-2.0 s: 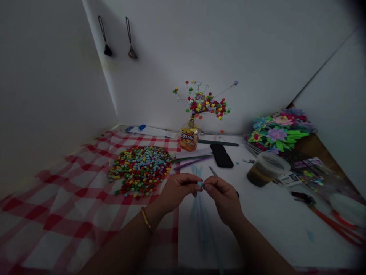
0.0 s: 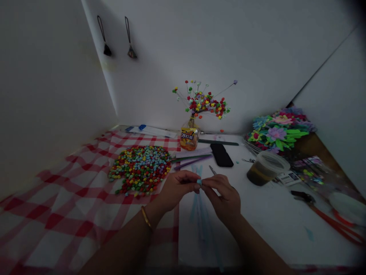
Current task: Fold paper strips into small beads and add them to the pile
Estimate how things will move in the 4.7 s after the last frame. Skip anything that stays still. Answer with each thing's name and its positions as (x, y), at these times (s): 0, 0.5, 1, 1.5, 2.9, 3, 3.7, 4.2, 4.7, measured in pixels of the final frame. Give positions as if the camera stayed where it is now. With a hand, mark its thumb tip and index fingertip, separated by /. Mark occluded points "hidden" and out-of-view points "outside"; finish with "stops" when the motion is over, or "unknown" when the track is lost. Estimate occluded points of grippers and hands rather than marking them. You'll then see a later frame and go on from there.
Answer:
small light blue folded paper bead: (199, 182) (200, 185) (201, 187) (202, 186) (202, 187) (201, 187) (202, 189) (201, 185) (200, 183)
left hand: (202, 187)/(199, 179) (202, 190)/(200, 183) (204, 195)/(204, 186) (203, 192)/(203, 185) (202, 190)/(204, 186) (202, 191)/(204, 186) (203, 193)/(204, 188) (203, 191)/(200, 183) (202, 188)/(200, 181)
right hand: (204, 186)/(200, 183) (203, 186)/(204, 186) (203, 187)/(206, 189) (204, 187)/(206, 187) (203, 189)/(203, 188) (203, 189)/(204, 189) (203, 192)/(205, 192) (205, 188)/(206, 185) (205, 188)/(203, 185)

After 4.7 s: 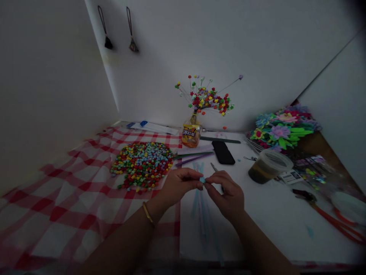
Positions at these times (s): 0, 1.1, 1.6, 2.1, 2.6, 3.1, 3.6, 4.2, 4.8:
small light blue folded paper bead: (202, 180) (202, 180) (202, 179) (206, 185) (206, 188) (206, 190) (206, 192) stops
left hand: (205, 185)/(202, 177) (205, 186)/(203, 179) (204, 185)/(204, 179) (207, 192)/(209, 183) (207, 197)/(210, 185) (208, 198)/(210, 187) (206, 199)/(208, 188) (207, 199)/(209, 188) (208, 202)/(210, 192)
right hand: (208, 184)/(205, 182) (208, 183)/(205, 182) (206, 182)/(206, 180) (206, 187)/(207, 186) (208, 191)/(207, 190) (208, 193)/(207, 194) stops

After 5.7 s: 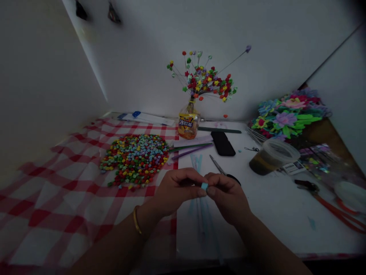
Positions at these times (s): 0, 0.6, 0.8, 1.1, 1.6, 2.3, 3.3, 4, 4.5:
small light blue folded paper bead: (205, 186) (201, 184) (204, 186) (206, 186) (203, 183) (204, 186) (201, 177) (199, 175) (198, 178)
left hand: (207, 196)/(207, 184) (202, 190)/(208, 184) (205, 192)/(207, 182) (206, 192)/(206, 181) (202, 187)/(207, 181) (208, 193)/(209, 185) (202, 180)/(205, 174) (201, 176)/(204, 173) (198, 179)/(201, 175)
right hand: (208, 189)/(209, 189) (203, 186)/(206, 187) (207, 188)/(208, 187) (208, 190)/(210, 188) (205, 186)/(206, 184) (207, 187)/(206, 187) (204, 178)/(202, 178) (201, 174)/(201, 176) (201, 180)/(199, 178)

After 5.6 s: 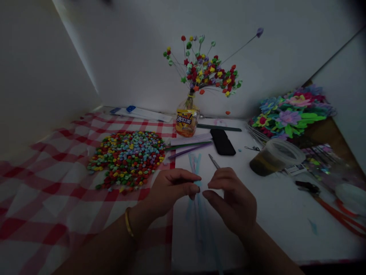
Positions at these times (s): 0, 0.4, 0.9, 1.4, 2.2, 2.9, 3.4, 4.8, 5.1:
left hand: (200, 188)/(199, 180) (202, 188)/(201, 186) (198, 184)/(202, 186) (198, 180)/(199, 183) (200, 188)/(200, 180) (201, 188)/(197, 186) (201, 185)/(201, 179) (198, 185)/(198, 188) (199, 186)/(200, 179)
right hand: (207, 190)/(209, 186) (205, 185)/(204, 185) (206, 184)/(203, 186) (203, 181)/(203, 185) (207, 180)/(205, 186) (203, 185)/(203, 189) (204, 181)/(205, 185) (202, 184)/(201, 188) (205, 181)/(205, 188)

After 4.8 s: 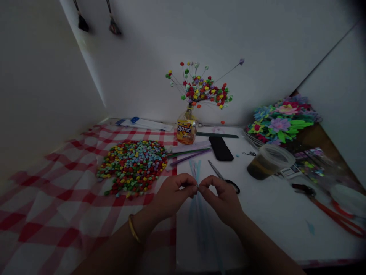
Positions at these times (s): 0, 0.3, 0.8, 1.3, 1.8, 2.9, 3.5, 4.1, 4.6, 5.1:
left hand: (198, 187)/(198, 190) (199, 188)/(200, 182) (200, 189)/(200, 183) (201, 190)/(200, 183) (201, 190)/(200, 184) (200, 191)/(200, 182) (199, 188)/(199, 182) (199, 188)/(201, 185) (201, 188)/(201, 182) (200, 192)/(203, 187)

